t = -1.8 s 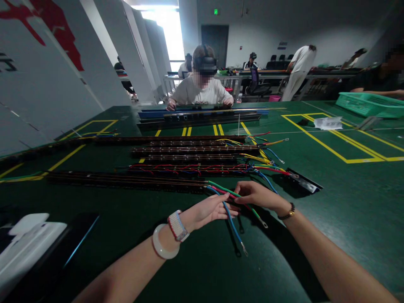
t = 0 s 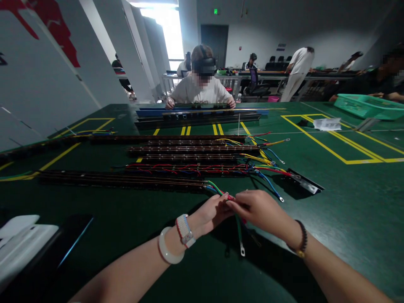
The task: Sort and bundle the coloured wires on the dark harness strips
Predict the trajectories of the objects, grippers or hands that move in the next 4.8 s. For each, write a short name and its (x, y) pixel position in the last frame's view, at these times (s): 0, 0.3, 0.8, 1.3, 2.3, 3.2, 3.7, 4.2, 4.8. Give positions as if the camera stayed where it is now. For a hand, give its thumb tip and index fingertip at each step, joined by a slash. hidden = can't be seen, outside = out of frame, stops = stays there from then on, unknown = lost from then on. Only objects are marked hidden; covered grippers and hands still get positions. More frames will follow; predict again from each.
left hand: (230, 195)/(231, 199) (230, 195)/(233, 199) (229, 193)/(235, 199) (228, 192)/(231, 200) (224, 193)/(229, 203) (228, 196)/(230, 202) (236, 198)/(238, 210) (229, 199)/(231, 201) (229, 206)/(224, 211)
right hand: (228, 208)/(235, 215) (235, 217)/(243, 220) (251, 228)/(233, 233) (246, 204)/(239, 206) (246, 206)/(239, 204) (237, 205)/(228, 199) (190, 182)/(196, 186) (236, 185)/(234, 180) (236, 192)/(230, 189)

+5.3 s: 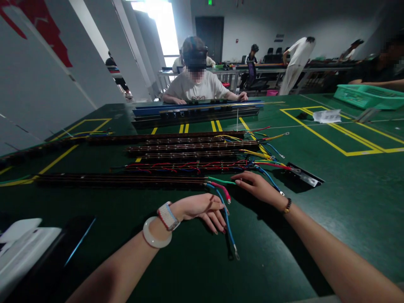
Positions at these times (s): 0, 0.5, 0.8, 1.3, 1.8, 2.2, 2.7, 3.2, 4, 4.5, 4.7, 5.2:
long dark harness strip with green, red and blue leads: (125, 181) (125, 181) (125, 181) (126, 181) (132, 183) (161, 189) (156, 194) (179, 182) (385, 123) (373, 144) (371, 149) (371, 149)
left hand: (230, 207)/(227, 216) (237, 220)/(231, 224) (237, 221)/(230, 228) (199, 219)/(200, 228) (141, 214)/(151, 207) (155, 191)/(162, 187) (183, 195)/(186, 192) (226, 198)/(224, 190) (190, 211)/(195, 209) (137, 223)/(149, 218) (135, 222)/(145, 217) (135, 237)/(140, 225)
right hand: (237, 183)/(230, 180) (225, 204)/(227, 201) (231, 199)/(228, 181) (206, 193)/(208, 178) (208, 191)/(209, 176) (243, 197)/(244, 181) (263, 202)/(261, 176) (257, 205)/(248, 177) outside (373, 164)/outside (346, 148)/(364, 153) (230, 136)/(233, 130)

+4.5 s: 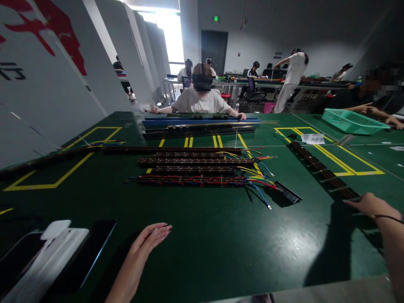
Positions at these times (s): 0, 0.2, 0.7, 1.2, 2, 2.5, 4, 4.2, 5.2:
long dark harness strip with yellow and red leads: (174, 151) (174, 151) (174, 151) (176, 150) (178, 149) (180, 152) (177, 153) (178, 152) (180, 156)
short harness strip wrapped in red wires: (191, 180) (191, 180) (191, 180) (191, 180) (191, 180) (195, 183) (193, 185) (195, 185) (200, 191)
bunch of short dark harness strips: (189, 164) (189, 164) (189, 164) (189, 164) (189, 164) (189, 164) (197, 168) (198, 168) (202, 173)
left hand: (160, 228)/(165, 224) (157, 227)/(161, 223) (156, 238)/(156, 229) (139, 247)/(136, 238) (196, 204)/(193, 186) (199, 188)/(196, 170) (199, 190)/(197, 172) (199, 190)/(197, 172) (202, 197)/(202, 177)
right hand: (340, 187)/(365, 201) (321, 172)/(336, 177) (230, 154)/(232, 148) (235, 148)/(235, 145) (228, 152)/(235, 147) (230, 155)/(234, 152) (223, 151)/(226, 151) (218, 155)/(223, 155) (221, 161)/(228, 160)

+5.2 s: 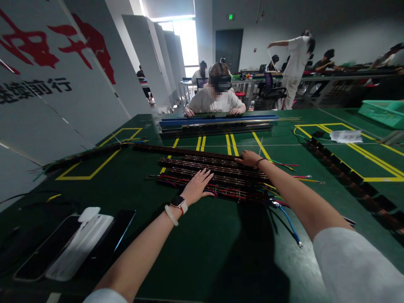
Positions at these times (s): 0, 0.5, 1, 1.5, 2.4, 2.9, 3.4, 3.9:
long dark harness strip with yellow and red leads: (193, 154) (194, 156) (198, 157) (200, 158) (207, 162) (209, 166) (206, 163) (208, 162)
short harness strip wrapped in red wires: (211, 189) (214, 193) (217, 197) (220, 202) (220, 204) stops
bunch of short dark harness strips: (213, 172) (217, 175) (220, 177) (223, 180) (226, 183) (226, 185) (222, 184) (222, 182)
right hand: (234, 160)/(241, 159) (235, 162)/(242, 162) (236, 164)/(241, 163) (240, 168)/(244, 166) (198, 160)/(202, 158) (200, 163)/(202, 160) (229, 163)/(234, 159) (229, 168)/(235, 165)

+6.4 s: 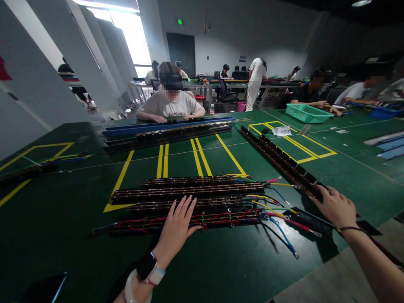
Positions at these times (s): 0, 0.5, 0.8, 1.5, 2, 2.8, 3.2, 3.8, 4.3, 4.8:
long dark harness strip with yellow and red leads: (290, 170) (297, 166) (297, 164) (303, 172) stops
short harness strip wrapped in red wires: (189, 222) (189, 222) (189, 222) (195, 220) (220, 210) (267, 180) (259, 172) (261, 166) (262, 159) (257, 167)
bunch of short dark harness strips: (194, 192) (194, 192) (194, 192) (199, 192) (228, 188) (289, 171) (282, 169) (278, 165) (274, 163) (274, 163)
left hand: (201, 226)/(198, 201) (201, 226)/(197, 201) (202, 226)/(198, 201) (202, 226)/(198, 199) (223, 216)/(222, 189) (259, 179)/(259, 161) (222, 198)/(222, 180) (202, 205)/(199, 188) stops
right hand: (312, 196)/(316, 185) (319, 185)/(324, 178) (312, 171)/(317, 162) (225, 183)/(223, 178) (254, 182)/(251, 182) (281, 196)/(276, 182) (258, 181)/(248, 172) (262, 174)/(253, 165) (265, 170)/(268, 158) (262, 175)/(264, 169)

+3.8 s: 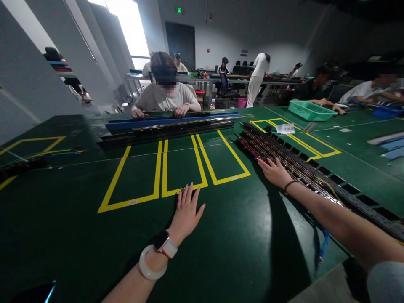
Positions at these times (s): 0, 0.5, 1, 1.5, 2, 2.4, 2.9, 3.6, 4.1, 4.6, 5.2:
short harness strip wrapped in red wires: (265, 164) (266, 157) (261, 165) (180, 197) (118, 219) (118, 219) (121, 221) (112, 227) (113, 225) (115, 226) (109, 226)
left hand: (204, 205)/(200, 187) (203, 205)/(200, 189) (203, 205)/(201, 188) (252, 298)/(272, 301) (237, 282)/(246, 277) (213, 219)/(219, 224) (209, 209)/(212, 215) (203, 205)/(213, 210) (206, 207)/(212, 208) (203, 203)/(213, 205) (204, 205)/(205, 208)
right hand: (265, 172)/(257, 164) (268, 168)/(272, 156) (266, 173)/(268, 167) (181, 202)/(178, 194) (166, 207)/(160, 192) (208, 193)/(218, 197) (209, 207)/(217, 206) (201, 205)/(207, 209) (204, 203)/(208, 205) (210, 206)/(213, 208) (207, 218)/(202, 210)

